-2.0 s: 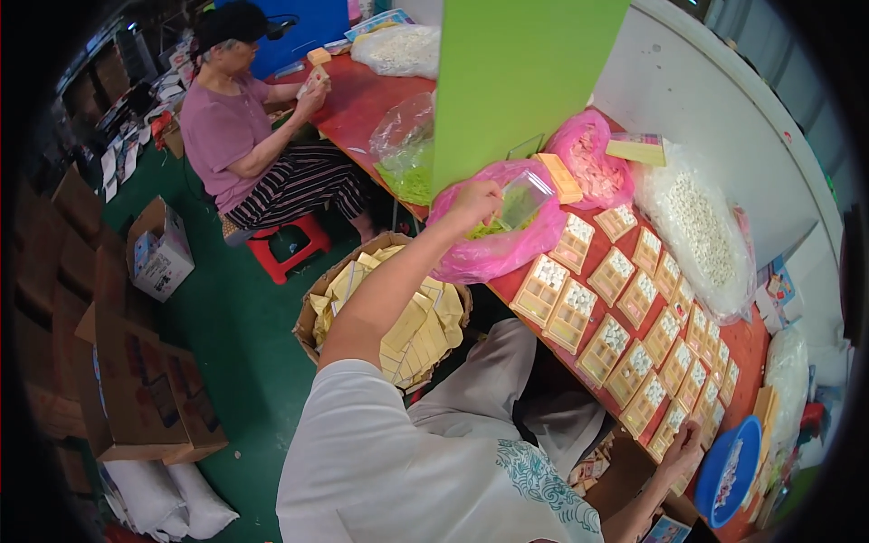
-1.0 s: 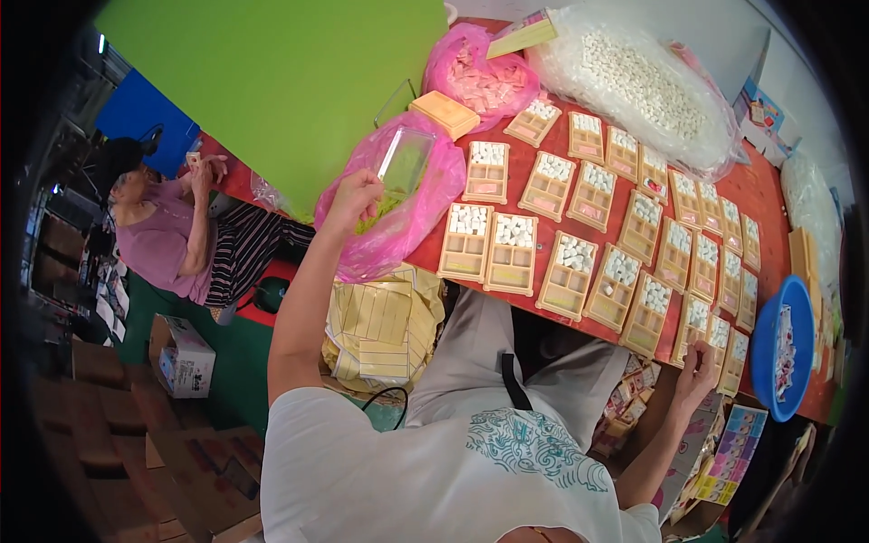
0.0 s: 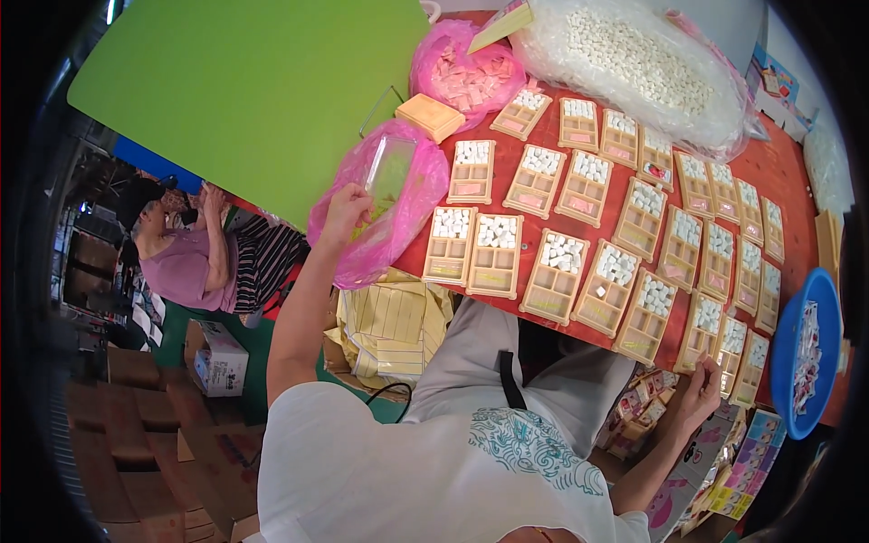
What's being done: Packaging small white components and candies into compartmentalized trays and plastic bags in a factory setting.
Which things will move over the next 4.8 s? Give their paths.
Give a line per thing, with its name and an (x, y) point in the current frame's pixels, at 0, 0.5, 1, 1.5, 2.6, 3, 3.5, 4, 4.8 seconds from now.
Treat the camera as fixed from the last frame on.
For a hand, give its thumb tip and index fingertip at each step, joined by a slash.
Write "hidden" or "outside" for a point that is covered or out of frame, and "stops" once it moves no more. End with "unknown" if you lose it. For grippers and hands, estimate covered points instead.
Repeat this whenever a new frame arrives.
left hand: (370, 199)/(368, 198) (437, 183)/(439, 180) (767, 302)/(767, 300) (777, 295)/(773, 298) (740, 299)/(749, 299) (714, 232)/(720, 231) (615, 79)/(619, 80) (646, 97)/(655, 91) (484, 44)/(492, 41)
right hand: (704, 365)/(706, 362) (709, 375)/(711, 371) (712, 415)/(717, 412) (766, 384)/(770, 382) (746, 333)/(761, 316) (757, 327)/(759, 328) (744, 278)/(746, 272) (707, 224)/(707, 212) (665, 188)/(659, 172)

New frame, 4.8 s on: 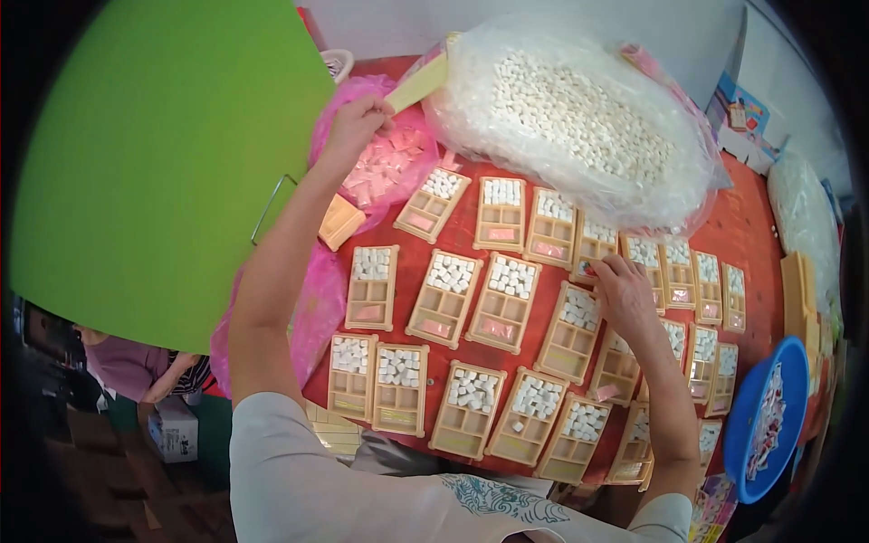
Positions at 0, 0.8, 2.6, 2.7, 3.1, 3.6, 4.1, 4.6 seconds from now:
bunch of small pink packets: hidden hidden (408, 417) (408, 427) (411, 465) (387, 461) (375, 450) (368, 451)
left hand: (383, 117)/(394, 110) (341, 162)/(344, 152) (402, 401)/(395, 396) (401, 412)/(394, 407) (412, 449)/(406, 446) (385, 453)/(384, 441) (374, 454)/(377, 418) (358, 439)/(367, 422)
right hand: (603, 283)/(596, 265) (604, 322)/(598, 305) (462, 414)/(461, 408) (467, 419)/(468, 412) (438, 444)/(443, 437) (416, 404)/(418, 402) (381, 435)/(382, 430) (370, 408)/(374, 402)

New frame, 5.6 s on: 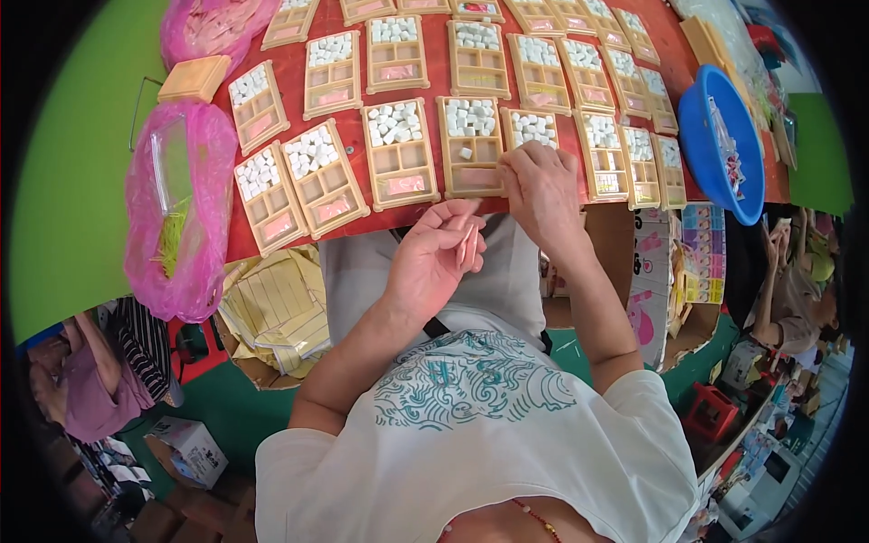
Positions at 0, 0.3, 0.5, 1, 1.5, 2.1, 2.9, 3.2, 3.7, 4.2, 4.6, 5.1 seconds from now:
bunch of small pink packets: (468, 247) (486, 246) (497, 257) (518, 240) (568, 209) (584, 173) hidden hidden hidden hidden hidden hidden
small pink packet: hidden (490, 196) (502, 193) (528, 186) hidden hidden (535, 193) stops
few small pink packets: hidden hidden hidden hidden hidden hidden hidden hidden hidden hidden (368, 27) (616, 179)
left hand: (457, 228)/(466, 204) (478, 230)/(488, 213) (490, 236)/(500, 221) (512, 226)/(520, 199) (567, 203)/(574, 174) (586, 165)/(587, 145) (601, 210)/(620, 192) (610, 204)/(623, 189) outside (230, 27)/(231, 26) (383, 11)/(389, 16) (625, 177)/(626, 189)
right hand: (507, 168)/(514, 166) (509, 206)/(510, 198) (520, 220)/(518, 206) (554, 198)/(549, 187) (580, 211)/(583, 209) (613, 181)/(617, 178) (648, 203)/(654, 194) (636, 205)/(642, 197) (657, 205)/(658, 197) (655, 203)/(654, 195) (572, 143)/(578, 120) (632, 180)/(643, 169)

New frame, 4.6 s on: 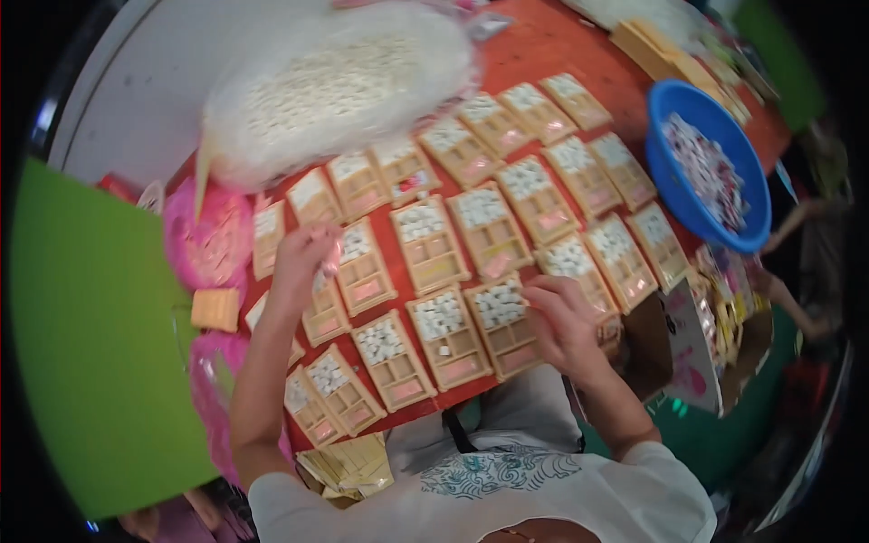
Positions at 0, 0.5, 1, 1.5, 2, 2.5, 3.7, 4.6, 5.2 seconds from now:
few small pink packets: (330, 258) (599, 310) (629, 313) (601, 319) (268, 253) hidden hidden hidden hidden
small pink packet: hidden hidden hidden hidden hidden hidden hidden (443, 259) (420, 265)
left hand: (335, 239)/(343, 237) (607, 305)/(614, 312) (637, 298)/(644, 302) (598, 298)/(604, 293) (255, 250)/(255, 237) (188, 240)/(175, 232) (223, 243)/(221, 241) (418, 275)/(435, 263) (403, 204)/(402, 183)
right hand: (538, 309)/(534, 289) (615, 305)/(622, 291) (686, 276)/(686, 276) (617, 328)/(622, 313) (591, 279)/(585, 263) (507, 269)/(505, 267) (534, 257)/(532, 252) (549, 284)/(547, 275) (656, 245)/(659, 236)

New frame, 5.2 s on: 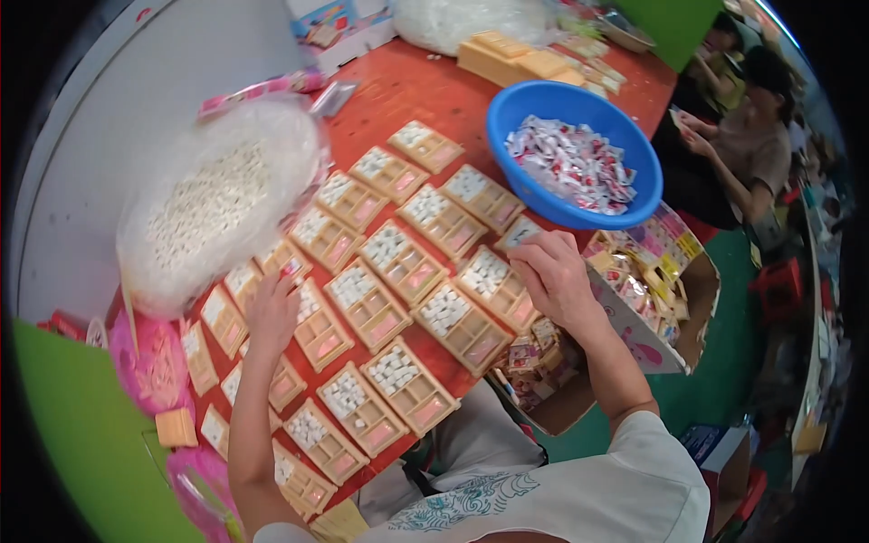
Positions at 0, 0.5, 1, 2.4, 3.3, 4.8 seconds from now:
handful of red-and-white sachets: hidden hidden hidden (559, 124) (536, 162) (470, 300)
left hand: (294, 296)/(288, 277) (453, 237)/(469, 198) (540, 231)/(557, 199) (551, 97)/(569, 99) (509, 137)/(532, 122) (442, 275)/(470, 268)
right hand: (524, 261)/(524, 252) (575, 188)/(584, 158) (553, 182)/(540, 128) (553, 124)/(555, 121) (536, 132)/(533, 126) (588, 269)/(584, 264)

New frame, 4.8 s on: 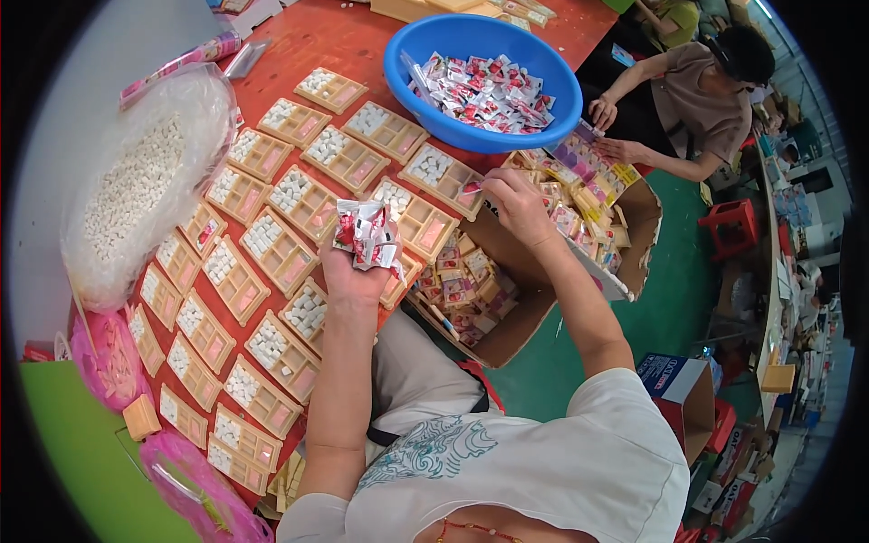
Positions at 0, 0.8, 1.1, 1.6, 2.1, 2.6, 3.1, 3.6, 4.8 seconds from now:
handful of red-and-white sachets: (367, 233) (402, 276) (428, 315) (418, 334) (381, 351) (371, 348) (373, 352) (372, 397) (331, 445)
red-and-white sachet: hidden hidden (408, 272) (428, 231) stops
left hand: (335, 213)/(362, 201) (374, 249)/(400, 241) (409, 282)/(423, 270) (402, 307)/(410, 293) (366, 327)/(371, 311) (355, 327)/(362, 309) (355, 333)/(362, 314) (348, 372)/(356, 358) (309, 431)/(309, 416)
right hand: (493, 190)/(487, 185) (435, 230)/(427, 218) (420, 255)/(419, 246) (436, 226)/(438, 215) (400, 333)/(388, 328) (393, 321)/(378, 319) (412, 265)/(399, 263) (372, 382)/(366, 377) (327, 366)/(308, 374)

